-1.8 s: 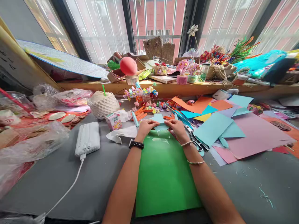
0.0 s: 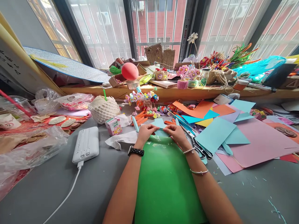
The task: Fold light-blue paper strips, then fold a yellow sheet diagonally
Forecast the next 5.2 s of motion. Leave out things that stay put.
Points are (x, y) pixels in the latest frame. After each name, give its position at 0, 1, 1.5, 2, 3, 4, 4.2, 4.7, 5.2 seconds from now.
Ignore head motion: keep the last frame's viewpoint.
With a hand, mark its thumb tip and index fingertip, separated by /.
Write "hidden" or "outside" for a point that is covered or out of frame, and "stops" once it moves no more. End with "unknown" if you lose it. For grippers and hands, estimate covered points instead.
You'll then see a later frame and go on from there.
light-blue folded paper strip: (160, 133) (160, 131) (166, 125) (162, 126) (161, 129) stops
left hand: (160, 128)/(158, 130) (161, 126)/(155, 121) (164, 130)/(161, 129) (160, 126)/(161, 124) (160, 128)/(160, 126) (160, 128)/(159, 126) (159, 127)/(158, 126) (159, 128)/(158, 126) (162, 129)/(160, 127)
right hand: (164, 129)/(164, 131) (159, 133)/(165, 138) (164, 128)/(164, 127) (167, 126)/(166, 125) (165, 127)/(163, 124) stops

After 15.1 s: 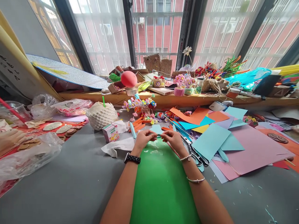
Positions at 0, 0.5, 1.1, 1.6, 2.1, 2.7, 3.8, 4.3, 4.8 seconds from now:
light-blue folded paper strip: (159, 136) (158, 136) (140, 125) (136, 124) hidden hidden (139, 133) stops
small light-blue paper rectangle: (156, 129) (156, 129) (156, 129) (157, 128) (155, 121) (147, 124) (158, 132) stops
left hand: (158, 135)/(156, 135) (157, 134)/(156, 135) (138, 125)/(138, 126) (135, 127)/(135, 126) (146, 126)/(148, 127) (148, 129)/(146, 130) (157, 135)/(157, 136) (158, 136)/(158, 138) (160, 137)/(159, 139)
right hand: (161, 135)/(162, 137) (162, 134)/(161, 136) (165, 131)/(164, 133) (161, 137)/(158, 132) (165, 132)/(163, 123) (158, 138)/(156, 127) (165, 131)/(162, 129) (163, 132)/(160, 131) (159, 136)/(158, 133)

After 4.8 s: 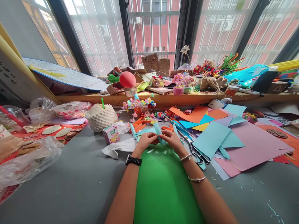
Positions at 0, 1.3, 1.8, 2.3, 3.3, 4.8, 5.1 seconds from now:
small light-blue paper rectangle: (158, 133) (159, 134) (158, 135) (162, 142) (163, 143) (158, 134) (158, 134)
left hand: (160, 136)/(159, 138) (160, 134)/(158, 137) (159, 134)/(156, 136) (163, 138)/(161, 141) (164, 140)/(161, 142) (157, 132)/(155, 134) (157, 131)/(155, 133)
right hand: (160, 136)/(158, 133) (159, 137)/(159, 136) (157, 139)/(159, 138) (161, 134)/(162, 136) (162, 133)/(163, 135) (158, 136)/(160, 139) (158, 136)/(161, 139)

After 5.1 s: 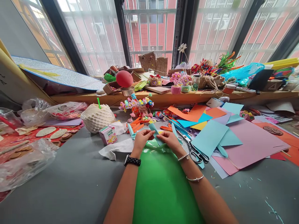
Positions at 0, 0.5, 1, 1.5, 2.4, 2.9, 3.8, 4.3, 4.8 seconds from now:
left hand: (155, 131)/(153, 133) (156, 134)/(153, 130) (157, 137)/(157, 138) (150, 132)/(150, 133) (154, 134)/(154, 136) (151, 133)/(151, 135) (156, 133)/(155, 135) (156, 136)/(157, 136) (153, 133)/(154, 134)
right hand: (156, 136)/(159, 139) (158, 135)/(159, 137) (158, 137)/(158, 139) (169, 129)/(168, 131) (162, 132)/(161, 132) (165, 131)/(163, 132) (162, 132)/(161, 133) (159, 135)/(158, 136) (170, 128)/(168, 129)

